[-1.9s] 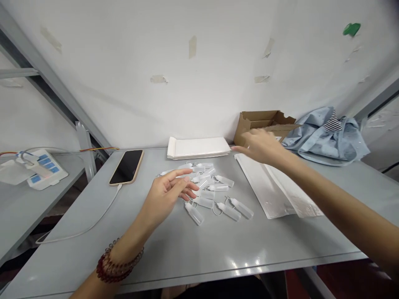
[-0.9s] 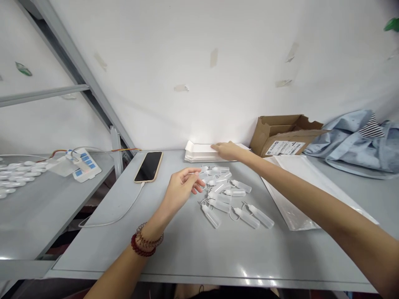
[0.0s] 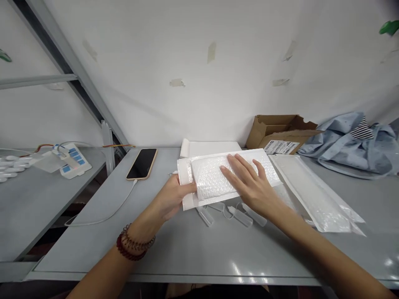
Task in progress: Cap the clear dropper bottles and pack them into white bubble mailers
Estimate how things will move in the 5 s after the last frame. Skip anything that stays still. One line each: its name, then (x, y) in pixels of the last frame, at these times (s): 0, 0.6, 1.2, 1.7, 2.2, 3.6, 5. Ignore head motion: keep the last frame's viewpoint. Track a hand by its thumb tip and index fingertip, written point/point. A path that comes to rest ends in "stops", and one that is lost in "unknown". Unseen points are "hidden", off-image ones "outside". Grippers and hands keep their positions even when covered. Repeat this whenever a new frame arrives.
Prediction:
white bubble mailer: (228, 176) (235, 186) (272, 160) (280, 163) (271, 175) (257, 174) (247, 169)
clear dropper bottle: (241, 216) (241, 216) (241, 216) (250, 221) hidden hidden hidden
left hand: (204, 187)/(206, 174) (208, 195)/(204, 201) (233, 216)/(245, 210) (239, 220)/(244, 223) (235, 185)/(241, 185) (228, 187)/(237, 183) (202, 182)/(198, 186)
right hand: (245, 181)/(221, 168) (232, 192)/(220, 170) (264, 164)/(246, 155) (274, 167)/(255, 155) (262, 179)/(247, 168) (255, 180)/(241, 164) (246, 177)/(239, 156)

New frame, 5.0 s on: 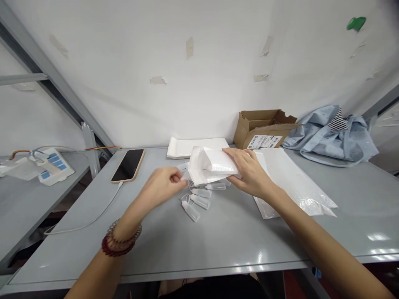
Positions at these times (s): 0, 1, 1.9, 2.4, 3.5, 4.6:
white bubble mailer: (228, 164) (210, 176) hidden hidden hidden (284, 178)
left hand: (186, 180)/(182, 184) (191, 180)/(195, 191) (191, 171)/(195, 182) (190, 175)/(200, 173) (201, 176)/(206, 175) (193, 173)/(195, 167)
right hand: (228, 172)/(221, 152) (216, 182)/(207, 166) (210, 194)/(201, 186) (223, 179)/(223, 174) (215, 188)/(210, 164) (230, 167)/(238, 160)

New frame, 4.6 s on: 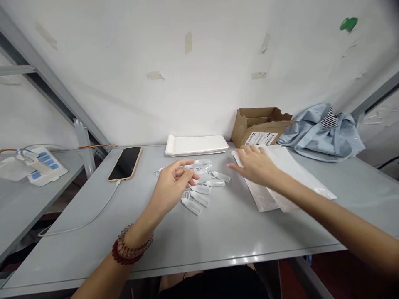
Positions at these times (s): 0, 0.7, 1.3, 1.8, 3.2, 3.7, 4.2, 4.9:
white bubble mailer: (284, 173) (291, 175) stops
white bubble mailer: (196, 144) (195, 145) (206, 132) (227, 122) (252, 161) (244, 163) (234, 173) (242, 164)
clear dropper bottle: (191, 206) (191, 206) (191, 206) (191, 206) (191, 206) hidden hidden (201, 205)
left hand: (193, 170)/(195, 164) (171, 162)/(175, 160) (180, 167)/(183, 163) (199, 170)/(201, 164) (191, 190)/(192, 195) (190, 205)/(194, 204) (198, 187)/(203, 187) (186, 204)/(182, 212)
right hand: (229, 164)/(236, 157) (198, 157)/(191, 141) (207, 140)/(207, 133) (236, 135)/(226, 117) (246, 170)/(224, 161) (246, 171)/(224, 160) (231, 183)/(213, 169) (240, 173)/(226, 154)

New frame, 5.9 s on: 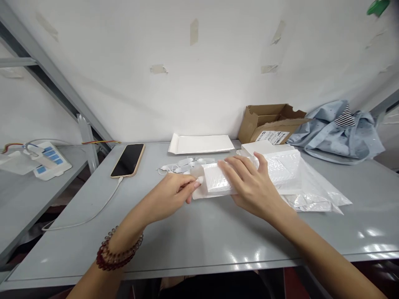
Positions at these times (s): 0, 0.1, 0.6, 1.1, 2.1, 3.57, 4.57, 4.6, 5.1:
white bubble mailer: (248, 174) (246, 176) (240, 184) (253, 164) (241, 181) (226, 184) (225, 182) (225, 182) (208, 194)
left hand: (199, 181)/(187, 201) (200, 182)/(189, 202) (206, 193)/(197, 208) (197, 185)/(200, 184) (200, 187)/(202, 201) (153, 179)/(149, 185) (181, 175)/(190, 174) (179, 173)/(187, 171) (191, 189)/(179, 213)
right hand: (239, 179)/(221, 163) (237, 181)/(219, 166) (226, 187)/(211, 172) (242, 170)/(236, 150) (229, 186)/(211, 171) (217, 192)/(210, 168) (214, 192)/(209, 166) (214, 192)/(211, 166) (214, 207)/(205, 174)

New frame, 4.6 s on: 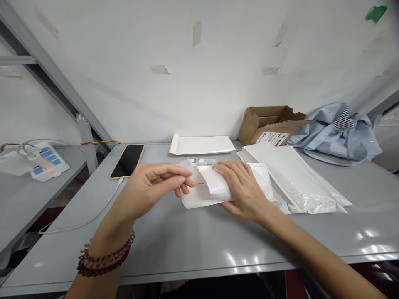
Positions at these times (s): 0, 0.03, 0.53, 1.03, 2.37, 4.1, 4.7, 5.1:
white bubble mailer: (228, 184) (228, 183) (211, 196) (214, 216) (226, 200) (301, 173) (313, 173) (313, 173)
white bubble mailer: (202, 145) (202, 145) (202, 145) (202, 145) (202, 145) (202, 145) (198, 142) (202, 136)
left hand: (184, 177)/(194, 175) (182, 174)/(191, 172) (195, 190)/(182, 216) (197, 199)/(183, 245) (202, 195)/(214, 191) (205, 180)/(211, 179) (189, 167)/(191, 164) (173, 152)/(179, 157)
right hand: (216, 194)/(212, 167) (217, 194)/(214, 167) (217, 209)/(208, 175) (214, 237)/(198, 218) (232, 203)/(222, 201) (259, 135)/(260, 136) (201, 151)/(199, 146) (205, 148)/(199, 141)

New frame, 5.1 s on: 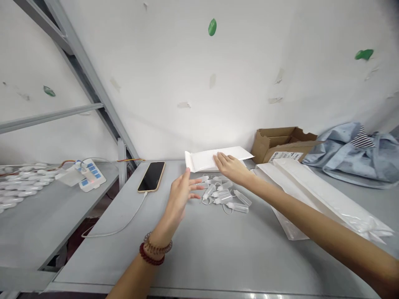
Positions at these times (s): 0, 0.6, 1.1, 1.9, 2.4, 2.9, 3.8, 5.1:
white bubble mailer: (218, 158) (234, 182) (260, 195) (288, 177) (294, 176) (266, 189) (284, 182) (258, 187)
clear dropper bottle: (238, 207) (238, 207) (238, 207) (238, 207) (246, 223) hidden hidden hidden
left hand: (194, 170)/(197, 174) (214, 193)/(212, 181) (222, 204)/(224, 196) (227, 211)/(230, 204) (235, 221)/(236, 222) (215, 197)/(217, 199) (226, 209)/(227, 207) (201, 186)/(209, 187)
right hand: (219, 166)/(213, 160) (240, 194)/(227, 182) (239, 206)/(227, 184) (278, 177)/(268, 159) (279, 179)/(267, 161) (261, 195)/(244, 179) (262, 184)/(258, 166) (249, 193)/(251, 169)

